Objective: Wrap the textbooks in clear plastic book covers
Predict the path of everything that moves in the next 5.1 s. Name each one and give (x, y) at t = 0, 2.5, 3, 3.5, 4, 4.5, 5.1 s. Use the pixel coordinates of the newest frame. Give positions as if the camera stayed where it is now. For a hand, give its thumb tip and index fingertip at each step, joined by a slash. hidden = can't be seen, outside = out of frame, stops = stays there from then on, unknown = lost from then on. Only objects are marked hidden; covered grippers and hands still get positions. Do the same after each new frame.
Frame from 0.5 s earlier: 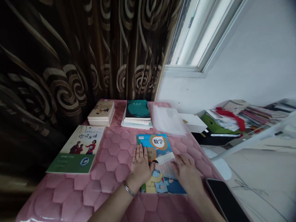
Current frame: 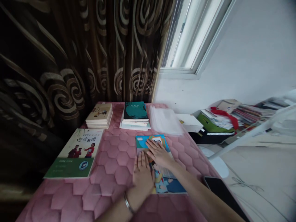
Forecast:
blue math textbook: (157, 162) (147, 202) (147, 203) (146, 190) (145, 182) stops
clear plastic book cover: (157, 162) (142, 175) (136, 157) (140, 149) (141, 144) (141, 145) (142, 149)
left hand: (155, 172)/(148, 157) (102, 204)/(124, 201) (100, 204)/(122, 201) (106, 182)/(125, 181) (109, 179)/(126, 174) (129, 177)/(131, 173) (130, 204)/(130, 174)
right hand: (148, 152)/(145, 144) (168, 185)/(181, 193) (153, 139)/(155, 142) (156, 127)/(156, 131) (155, 126)/(156, 129) (156, 130)/(157, 130) (174, 218)/(158, 194)

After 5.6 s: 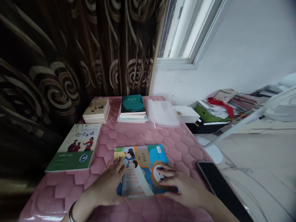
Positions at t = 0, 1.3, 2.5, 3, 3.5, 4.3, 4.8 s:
blue math textbook: (142, 169) (141, 167) (141, 161) (141, 161) (141, 160) stops
clear plastic book cover: (140, 139) (139, 134) (135, 127) (134, 127) (136, 127) (139, 125) (139, 124)
left hand: (123, 200)/(128, 168) (119, 126)/(117, 124) (118, 134)/(116, 128) (120, 133)/(116, 126) (119, 132)/(116, 125) (119, 132)/(119, 137) (119, 132)/(117, 137)
right hand: (166, 194)/(157, 187) (120, 153)/(120, 140) (121, 153)/(118, 142) (121, 152)/(118, 143) (157, 125)/(156, 127) (159, 129)/(158, 130) (159, 133)/(159, 132)

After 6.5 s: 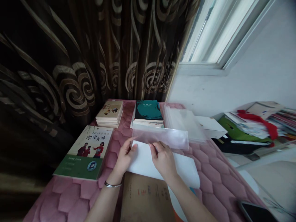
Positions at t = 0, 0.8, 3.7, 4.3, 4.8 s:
clear plastic book cover: (160, 138) (153, 137) (156, 134) stops
left hand: (137, 146)/(137, 139) (132, 141)/(131, 139) (133, 142)/(131, 144) (132, 143)/(131, 139) (134, 144)/(131, 139)
right hand: (151, 144)/(152, 150) (152, 148)/(152, 154) (187, 147)/(186, 146) (188, 147)/(189, 152) (187, 149)/(188, 148)

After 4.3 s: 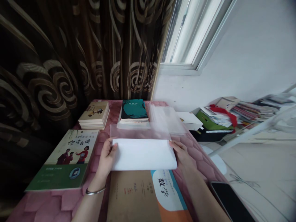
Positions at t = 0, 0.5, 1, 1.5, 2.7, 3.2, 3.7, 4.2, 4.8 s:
left hand: (117, 145)/(116, 141) (118, 145)/(116, 140) (117, 144)/(116, 141) (117, 144)/(116, 141) (115, 143)/(115, 142) (115, 143)/(114, 142) (111, 144)/(111, 149) (113, 144)/(114, 147) (112, 144)/(109, 143)
right hand: (168, 142)/(169, 146) (168, 143)/(169, 143) (166, 142)/(167, 142) (167, 142)/(167, 144) (162, 144)/(163, 149) (163, 143)/(164, 148) (165, 143)/(166, 149) stops

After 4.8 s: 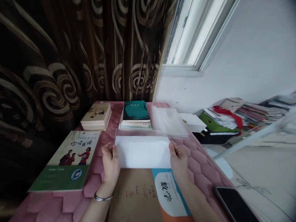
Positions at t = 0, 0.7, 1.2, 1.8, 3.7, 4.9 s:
left hand: (114, 145)/(111, 144) (116, 146)/(111, 146) (114, 147)/(112, 148) (115, 146)/(114, 149) (117, 145)/(116, 144) (118, 145)/(118, 146)

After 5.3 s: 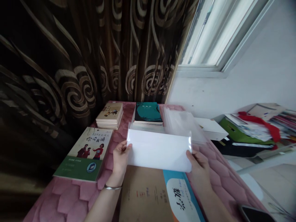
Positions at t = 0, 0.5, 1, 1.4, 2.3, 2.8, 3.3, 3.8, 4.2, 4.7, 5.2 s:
blue math textbook: (159, 175) (160, 175) (160, 174) (159, 174) (158, 179) (157, 181) (158, 183) (158, 184) (158, 183) (157, 180) (157, 179)
clear plastic book cover: (160, 136) (160, 136) (160, 135) (159, 135) (156, 139) (158, 142) (162, 143) (163, 144) (160, 144) (157, 141) (158, 140)
left hand: (132, 144)/(129, 141) (130, 143)/(129, 146) (129, 142)/(129, 148) (129, 142)/(129, 142) (128, 155)/(131, 139) (126, 158)/(131, 139) (127, 158)/(132, 141) (129, 156)/(133, 143) (126, 159)/(133, 146) (127, 158)/(133, 144) (126, 157)/(132, 144)
right hand: (186, 152)/(186, 154) (185, 152)/(185, 155) (187, 150)/(188, 160) (187, 150)/(185, 155) (127, 167)/(126, 155) (131, 163)/(125, 154) (128, 158)/(125, 156) (126, 160)/(125, 159) (127, 157)/(125, 157) (128, 166)/(124, 160) (131, 159)/(123, 151)

